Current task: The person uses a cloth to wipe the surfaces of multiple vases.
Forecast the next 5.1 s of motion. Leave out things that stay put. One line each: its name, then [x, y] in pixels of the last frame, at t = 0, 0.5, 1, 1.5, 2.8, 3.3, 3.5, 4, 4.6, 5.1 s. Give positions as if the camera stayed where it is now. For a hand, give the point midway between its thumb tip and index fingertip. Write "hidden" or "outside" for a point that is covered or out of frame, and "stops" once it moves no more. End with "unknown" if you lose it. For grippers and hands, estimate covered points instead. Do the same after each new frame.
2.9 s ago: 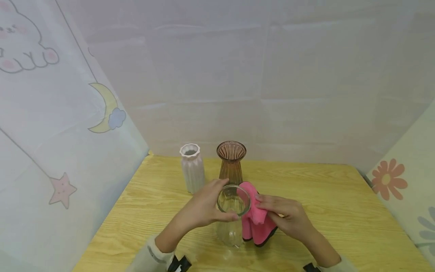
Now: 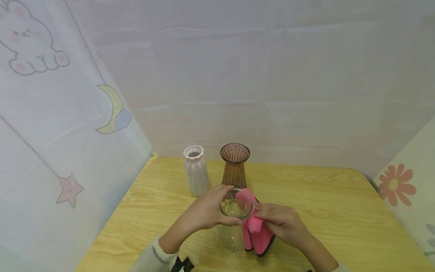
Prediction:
pink cleaning cloth: [257, 225] [258, 232] [266, 240] [259, 224] [264, 237] [256, 226] [255, 229] [260, 240] [263, 229] [258, 225]
right hand: [262, 220] [258, 229] [259, 236] [267, 217] [262, 229] [263, 219] [259, 223] [258, 234] [266, 224] [266, 218]

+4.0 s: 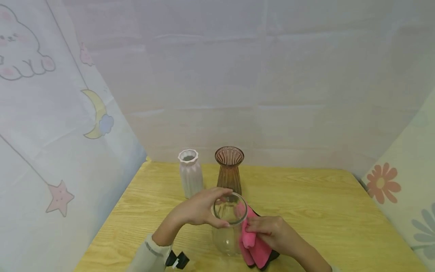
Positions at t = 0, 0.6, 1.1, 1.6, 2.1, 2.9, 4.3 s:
pink cleaning cloth: [256, 240] [259, 230] [253, 225] [251, 233] [261, 242] [251, 231] [251, 230]
right hand: [254, 235] [262, 224] [261, 219] [253, 228] [255, 237] [254, 224] [256, 221]

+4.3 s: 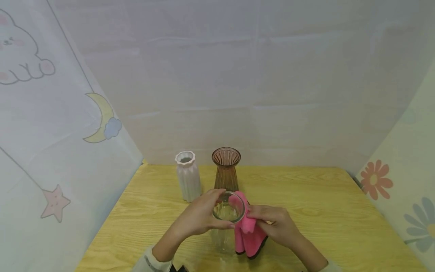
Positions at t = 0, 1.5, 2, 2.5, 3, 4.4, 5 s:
pink cleaning cloth: [249, 229] [254, 225] [248, 229] [252, 238] [258, 238] [255, 237] [254, 222]
right hand: [254, 220] [261, 218] [253, 221] [252, 233] [256, 230] [252, 233] [261, 215]

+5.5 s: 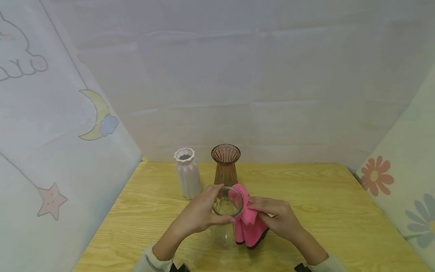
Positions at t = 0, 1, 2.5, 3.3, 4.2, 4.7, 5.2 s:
pink cleaning cloth: [249, 219] [254, 235] [247, 227] [253, 233] [247, 224] [250, 229] [252, 220]
right hand: [256, 211] [251, 230] [250, 219] [250, 226] [250, 215] [249, 224] [255, 214]

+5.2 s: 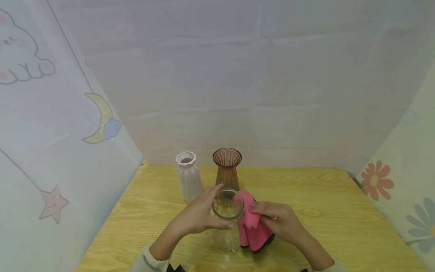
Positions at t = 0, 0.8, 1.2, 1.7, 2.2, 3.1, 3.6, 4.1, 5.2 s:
clear glass vase: [227, 222] [227, 222] [227, 222] [227, 221] [228, 220] [229, 219] [234, 217] [238, 212] [256, 200]
pink cleaning cloth: [254, 224] [250, 232] [256, 239] [256, 227] [250, 225] [254, 231] [261, 232] [266, 229] [292, 228]
left hand: [232, 204] [234, 205] [233, 205] [231, 203] [235, 205] [236, 203] [240, 200] [245, 195] [263, 183]
right hand: [257, 217] [251, 226] [252, 233] [258, 220] [254, 216] [252, 225] [260, 224] [268, 218] [295, 216]

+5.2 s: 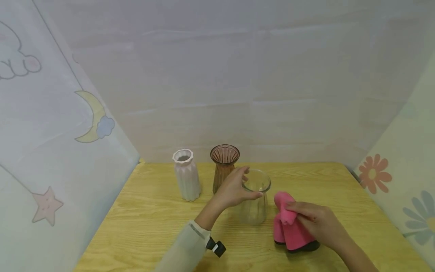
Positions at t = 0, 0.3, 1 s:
clear glass vase: [255, 198] [259, 193] [265, 187]
pink cleaning cloth: [292, 225] [301, 228] [309, 234]
left hand: [261, 180] [266, 176] [273, 168]
right hand: [294, 214] [304, 217] [309, 223]

